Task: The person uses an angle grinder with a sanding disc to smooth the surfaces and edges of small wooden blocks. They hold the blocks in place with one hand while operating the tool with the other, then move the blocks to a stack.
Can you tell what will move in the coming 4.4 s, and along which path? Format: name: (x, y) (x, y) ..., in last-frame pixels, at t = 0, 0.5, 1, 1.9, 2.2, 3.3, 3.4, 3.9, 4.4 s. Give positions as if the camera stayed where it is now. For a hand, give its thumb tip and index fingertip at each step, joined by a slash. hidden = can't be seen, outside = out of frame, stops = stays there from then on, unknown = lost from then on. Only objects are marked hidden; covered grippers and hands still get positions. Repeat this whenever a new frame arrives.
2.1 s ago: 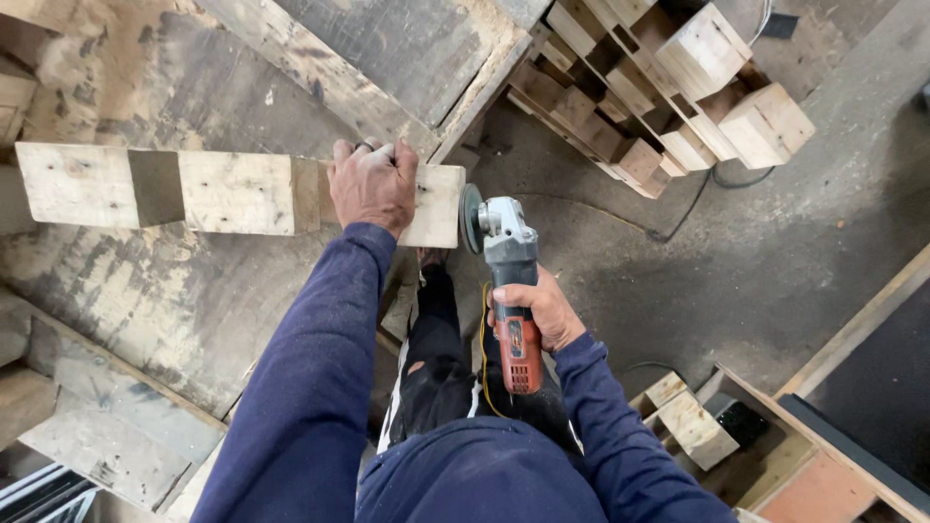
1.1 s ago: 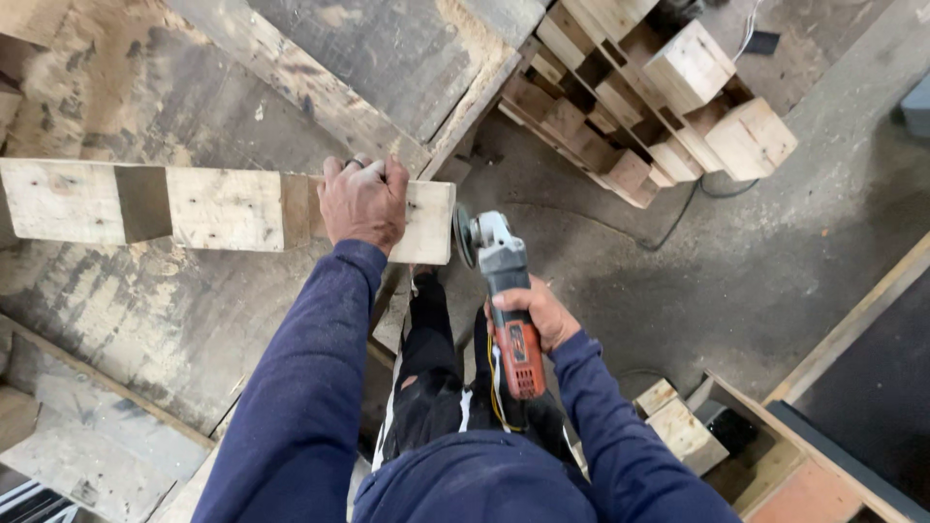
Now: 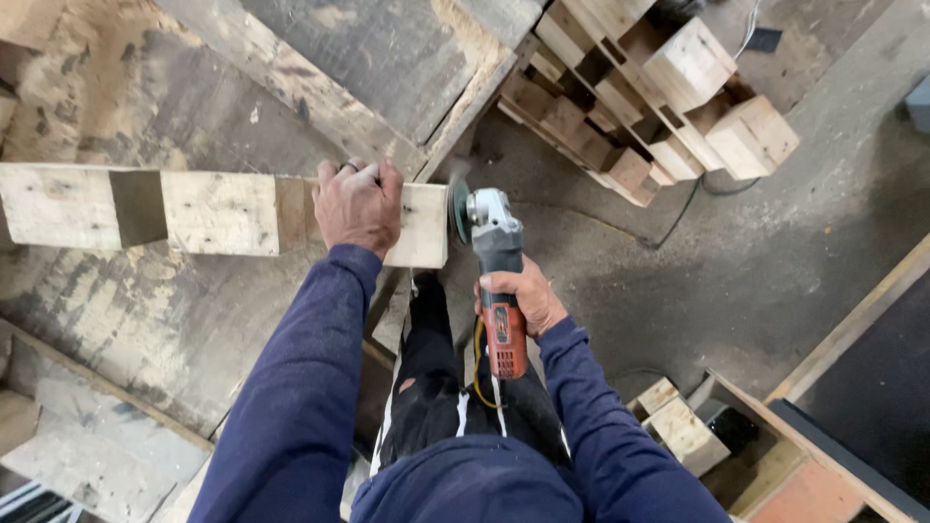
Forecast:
orange and grey angle grinder: (498, 276) (499, 281) (500, 286) (502, 285) (499, 281) (496, 278) (497, 286) (494, 333) (491, 331)
right hand: (490, 285)/(488, 273) (486, 286)/(488, 269) (490, 300)/(488, 278) (488, 287)/(488, 267) (485, 288)/(487, 270) (488, 285)/(484, 273) (486, 284)/(484, 274) (487, 339)/(481, 327) (478, 347)/(472, 339)

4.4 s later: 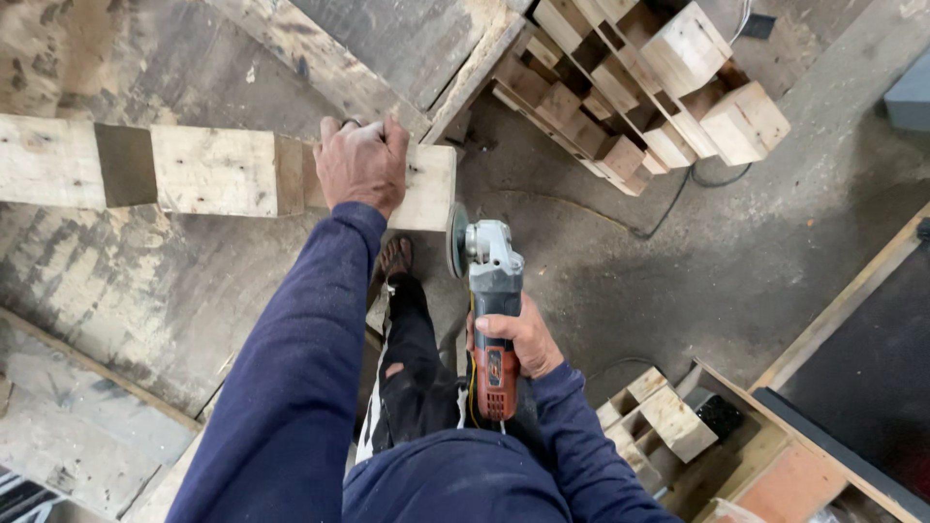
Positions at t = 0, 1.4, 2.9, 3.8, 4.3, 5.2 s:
orange and grey angle grinder: (494, 312) (502, 296) (491, 314) (491, 298) (492, 289) (490, 307)
right hand: (481, 328)/(473, 321) (491, 301)/(484, 299) (479, 323)/(475, 301) (479, 305)/(479, 286) (480, 296)/(481, 279) (479, 312)/(478, 297)

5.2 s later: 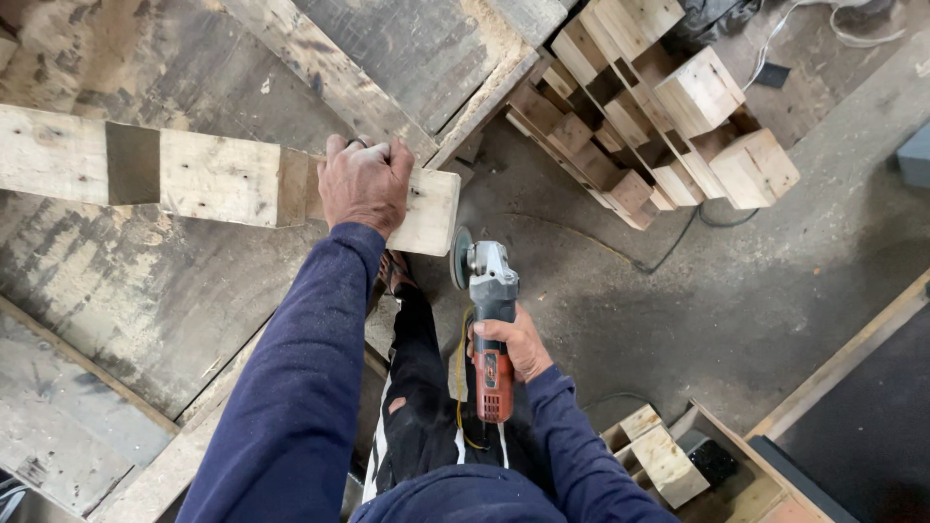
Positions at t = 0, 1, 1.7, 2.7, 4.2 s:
orange and grey angle grinder: (493, 323) (506, 284) (508, 304) (559, 308) (491, 279)
wooden plank with three blocks: (222, 179) (222, 175) (226, 177) (220, 185) (223, 200)
left hand: (404, 141)/(395, 168) (406, 146)/(393, 176) (408, 141)/(398, 174) (533, 437)/(543, 420) (309, 226)/(307, 131)
right hand: (481, 326)/(481, 311) (500, 293)/(493, 286) (500, 305)/(493, 290) (556, 311)/(545, 297) (487, 292)/(475, 267)

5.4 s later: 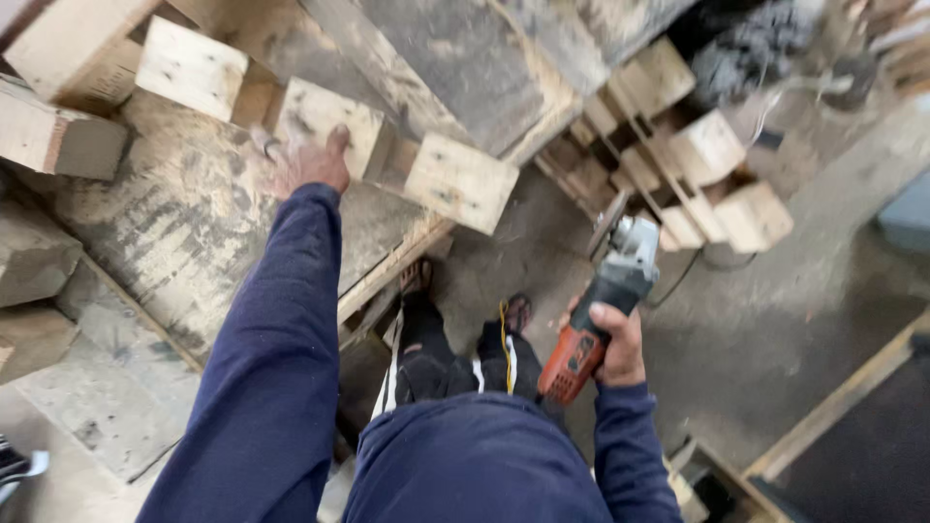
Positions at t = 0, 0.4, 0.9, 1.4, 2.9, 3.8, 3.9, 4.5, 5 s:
orange and grey angle grinder: (604, 302) (602, 341) (582, 335) (571, 334) (571, 331) (568, 336) (575, 319) stops
wooden plank with three blocks: (328, 131) (395, 152) (447, 158) (455, 145) (463, 135) (463, 133) (463, 130) (465, 134) (462, 138)
left hand: (350, 130)/(316, 148) (497, 255)/(530, 154) (557, 219)/(545, 182) (568, 166)/(538, 185) stops
right hand: (596, 319)/(576, 307) (598, 344)/(585, 325) (573, 337)/(571, 318) (563, 337)/(558, 321) (565, 335)/(554, 331) (567, 326)/(554, 324) (569, 319)/(554, 319) (574, 314)/(560, 315) (575, 316)/(562, 313)

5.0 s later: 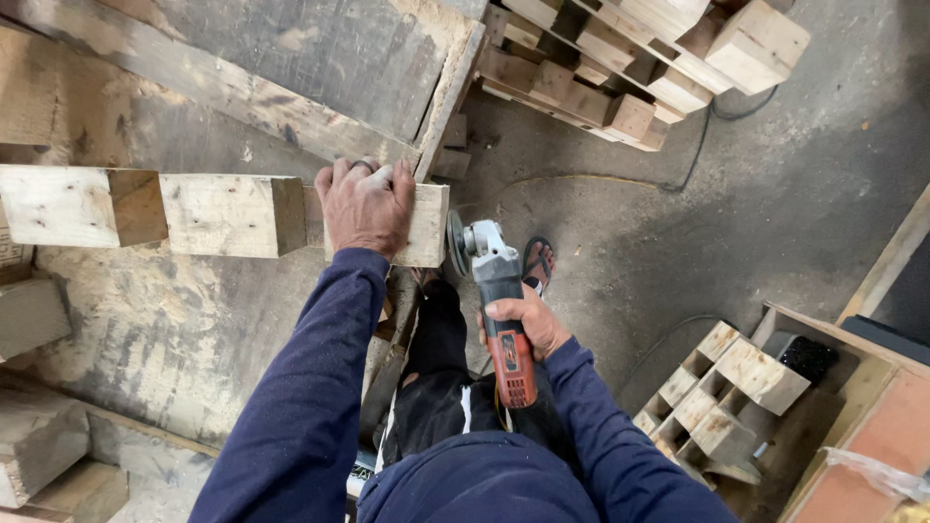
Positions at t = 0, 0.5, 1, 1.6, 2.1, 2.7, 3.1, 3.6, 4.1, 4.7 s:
orange and grey angle grinder: (501, 305) (500, 292) (497, 282) (499, 276) (497, 299) (499, 274) (505, 285) (497, 318) (494, 300) (492, 280)
right hand: (492, 302)/(486, 298) (490, 295)/(484, 293) (486, 290)/(483, 274) (488, 286)/(490, 266) (482, 308)/(481, 285) (482, 283)/(482, 269) (490, 291)/(487, 274) (485, 328)/(481, 310) (480, 315)/(481, 292) (474, 291)/(477, 267)

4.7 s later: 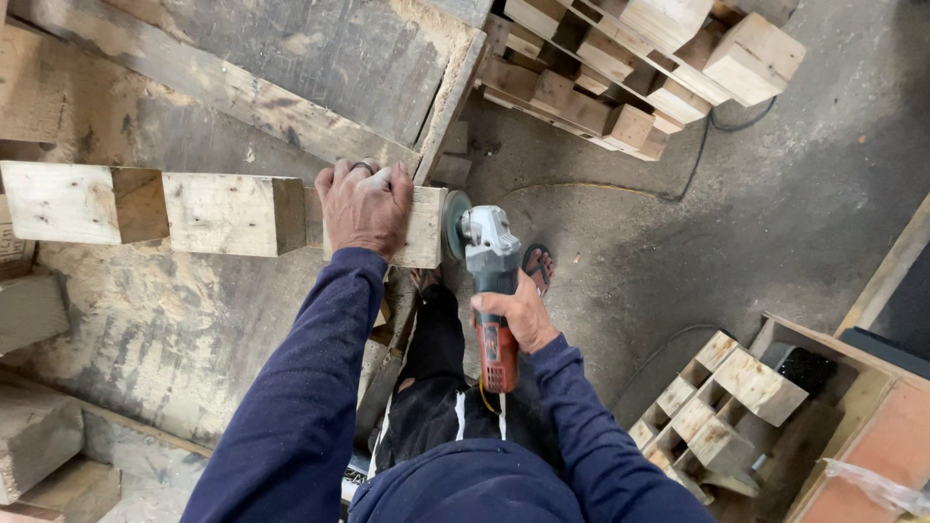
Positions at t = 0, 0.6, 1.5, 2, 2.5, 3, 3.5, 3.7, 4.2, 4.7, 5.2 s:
orange and grey angle grinder: (493, 289) (495, 297) (495, 280) (506, 308) (501, 332) (502, 317) (507, 325) (503, 309) (502, 316) (507, 310) (503, 308)
right hand: (474, 300)/(477, 276) (477, 297)/(481, 280) (486, 289)/(488, 273) (493, 317)/(494, 297) (485, 339)/(487, 321) (489, 332)/(489, 311) (493, 329)/(492, 305) (491, 324)/(490, 304) (490, 325)/(490, 312) (496, 317)/(491, 306) (495, 303)/(488, 296)

